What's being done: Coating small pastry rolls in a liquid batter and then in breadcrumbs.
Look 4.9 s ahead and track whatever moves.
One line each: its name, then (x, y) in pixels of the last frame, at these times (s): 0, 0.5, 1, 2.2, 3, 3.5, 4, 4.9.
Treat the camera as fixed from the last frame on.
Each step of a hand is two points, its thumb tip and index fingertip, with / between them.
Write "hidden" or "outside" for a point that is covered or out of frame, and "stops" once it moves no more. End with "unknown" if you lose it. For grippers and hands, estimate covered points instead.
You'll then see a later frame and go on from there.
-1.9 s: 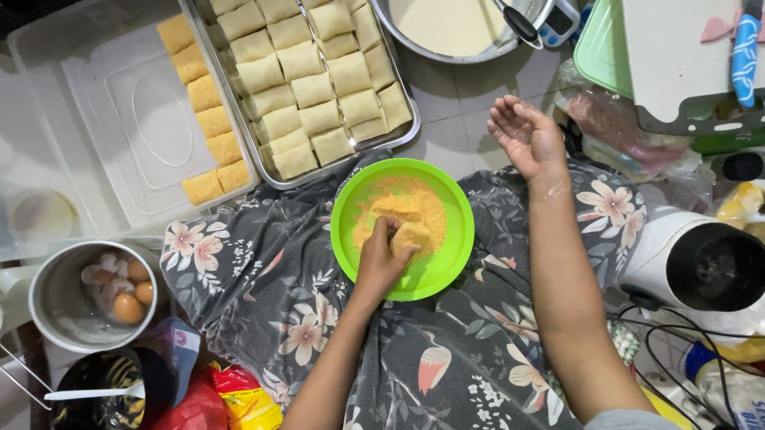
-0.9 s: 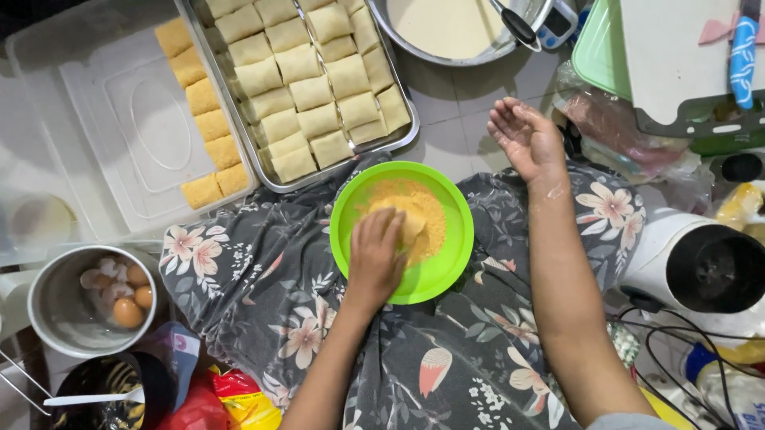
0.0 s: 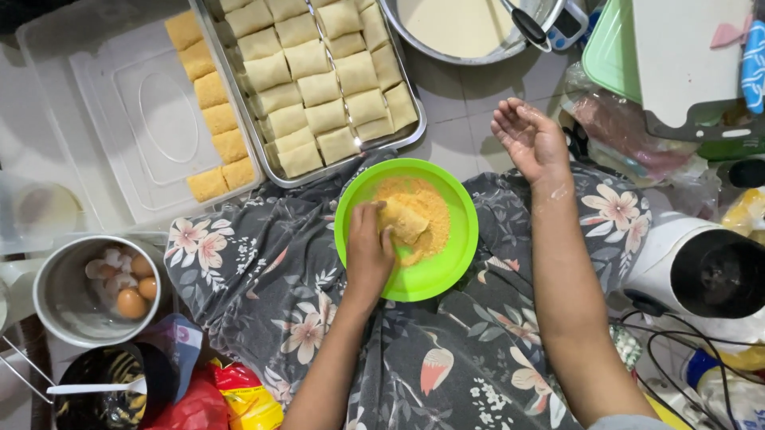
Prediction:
left hand: (390, 229)/(386, 206) (384, 247)/(413, 211) (382, 248)/(401, 228) (388, 250)/(403, 231) (414, 231)/(416, 205) (421, 235)/(405, 194) (402, 254)/(384, 229) (400, 241)/(405, 220)
right hand: (521, 110)/(514, 101) (522, 112)/(515, 104) (522, 111)/(514, 102) (531, 104)/(524, 94) (545, 99)/(538, 88) (542, 100)/(535, 90) stops

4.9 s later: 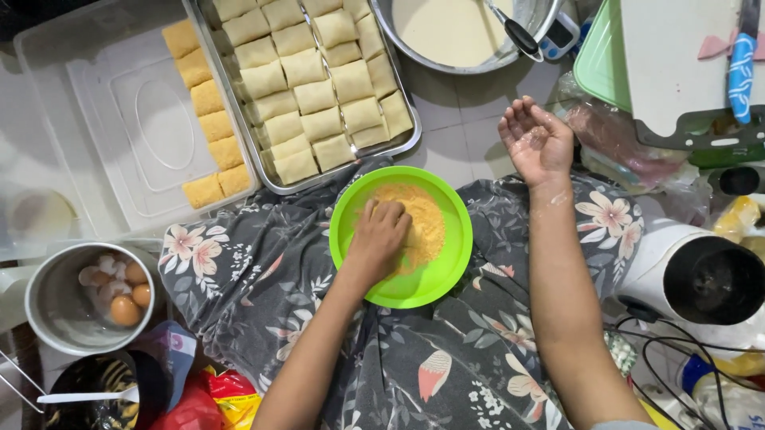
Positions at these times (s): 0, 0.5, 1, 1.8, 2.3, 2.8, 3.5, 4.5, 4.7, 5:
breadcrumb-coated pastry roll: (398, 221) (413, 226) (420, 226) (424, 218) (424, 219) (431, 209) (420, 212) (220, 153) (227, 158) (226, 163)
left hand: (398, 245)/(403, 224) (423, 248)/(408, 209) (423, 203)/(425, 182) (435, 231)/(413, 213) (435, 216)/(416, 209) (435, 229)/(426, 201) (430, 229)/(419, 206) (222, 153)/(205, 156) (228, 157)/(213, 164) (226, 160)/(219, 153)
right hand: (536, 108)/(529, 98) (536, 106)/(528, 97) (536, 106)/(528, 97) (533, 105)/(526, 97) (534, 105)/(526, 96) (533, 106)/(525, 97) (531, 103)/(522, 93) (474, 75)/(465, 65) (474, 70)/(465, 62) (480, 67)/(472, 58)

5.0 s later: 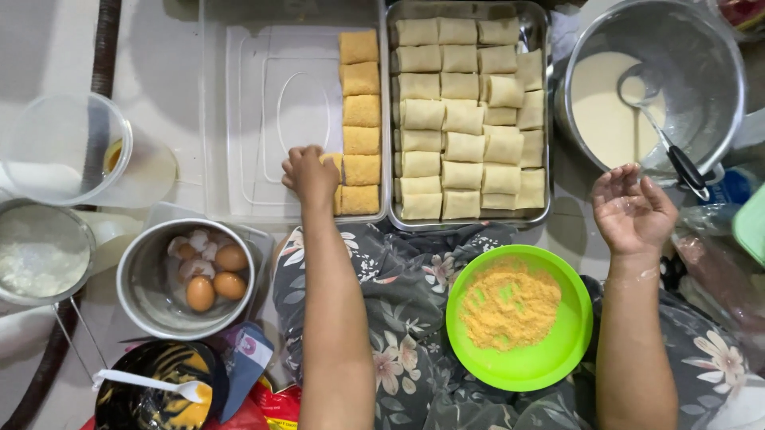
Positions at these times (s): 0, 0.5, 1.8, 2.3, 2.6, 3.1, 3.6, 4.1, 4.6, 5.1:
pale pastry roll: (463, 117) (463, 117) (470, 124) (480, 126) (566, 93) (529, 145) (502, 157) (514, 170) (637, 134) (604, 127)
left hand: (327, 163)/(321, 152) (406, 167)/(401, 151) (451, 148)/(449, 137) (453, 150)/(452, 137) (454, 155)/(452, 142) (500, 164)/(501, 145) (494, 163)/(492, 155) (509, 186)/(507, 168) (482, 177)/(479, 156) (472, 178)/(471, 162)
right hand: (646, 182)/(639, 170) (668, 169)/(662, 154) (482, 152)/(477, 124) (488, 154)/(482, 129) (560, 120)/(566, 94) (527, 156)/(531, 139) (495, 174)/(509, 152) (507, 196)/(504, 171) (617, 143)/(635, 136) (590, 142)/(613, 126)

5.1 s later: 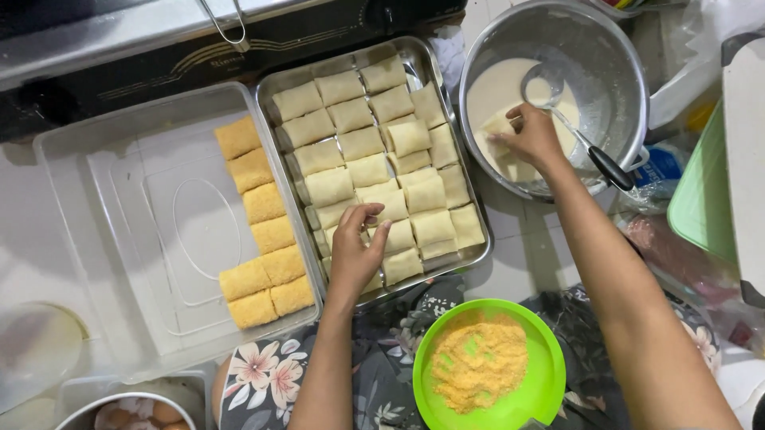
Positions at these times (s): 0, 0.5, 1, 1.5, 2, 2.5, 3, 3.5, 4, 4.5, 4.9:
pale pastry roll: (500, 129) (491, 129) (490, 122) (487, 125) (493, 122) (500, 151) (487, 132) (482, 146) (475, 150) (489, 146) (489, 143)
left hand: (389, 226)/(383, 209) (385, 224)/(382, 209) (384, 224)/(381, 209) (385, 225)/(381, 209) (384, 226)/(381, 210) (384, 227)/(380, 213) (381, 228)/(376, 214) (369, 229)/(364, 216) stops
right hand: (494, 141)/(509, 118) (497, 146)/(499, 118) (498, 133)/(496, 111) (493, 141)/(498, 108) (497, 124)/(496, 117) (501, 152)/(506, 146) (482, 147)/(492, 125) (487, 135)/(486, 135) (478, 155)/(478, 143) (492, 146)/(492, 140) (485, 149)/(489, 142)

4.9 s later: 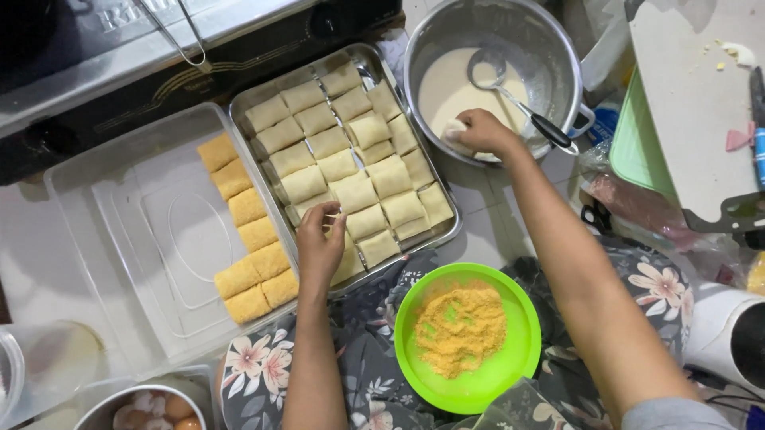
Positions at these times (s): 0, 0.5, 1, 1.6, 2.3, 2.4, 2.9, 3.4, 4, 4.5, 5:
pale pastry roll: (455, 133) (456, 137) (457, 138) (458, 142) (460, 136) (459, 140) (477, 140) (521, 151) (498, 138) (489, 232) (480, 317)
left hand: (345, 219)/(339, 207) (346, 219)/(341, 207) (346, 219)/(340, 207) (344, 218)/(339, 207) (343, 217)/(338, 206) (343, 217)/(338, 206) (343, 218)/(338, 206) (341, 216)/(335, 205) (338, 217)/(332, 205) (340, 235)/(338, 225) (383, 303)/(381, 288)
right hand: (452, 139)/(457, 132) (457, 146)/(456, 138) (459, 142)/(459, 135) (459, 144)/(460, 135) (462, 140)/(461, 132) (462, 145)/(460, 137) (476, 133)/(481, 128) (511, 142)/(525, 142) (494, 128)/(498, 125) (491, 229)/(480, 213) (484, 319)/(468, 305)

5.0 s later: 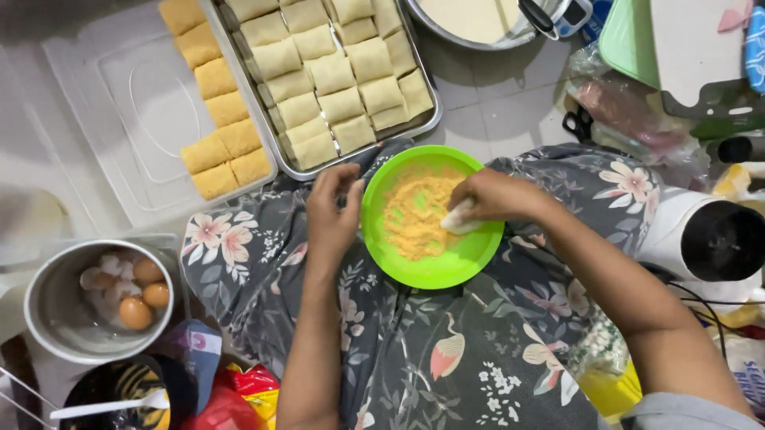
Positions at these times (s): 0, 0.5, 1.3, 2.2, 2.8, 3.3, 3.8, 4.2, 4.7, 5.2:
green plastic bowl of breadcrumbs: (433, 216) (434, 221) (429, 215) (429, 215) (429, 215) (429, 215) (429, 215) (429, 215) (434, 213) (426, 200)
left hand: (361, 183)/(359, 168) (389, 211)/(389, 195) (421, 233)/(420, 183) (408, 234)/(412, 223) (425, 220)/(443, 177) (435, 233)/(426, 211) (455, 218)/(458, 202) (416, 221)/(420, 212) (374, 195)/(361, 202) (368, 191)/(356, 191)
right hand: (463, 219)/(450, 206) (464, 191)/(453, 190) (487, 18)/outside (539, 87)/(531, 76) (536, 89)/(529, 80) (536, 91)/(532, 82) (531, 91)/(528, 82) (529, 90)/(526, 82) stops

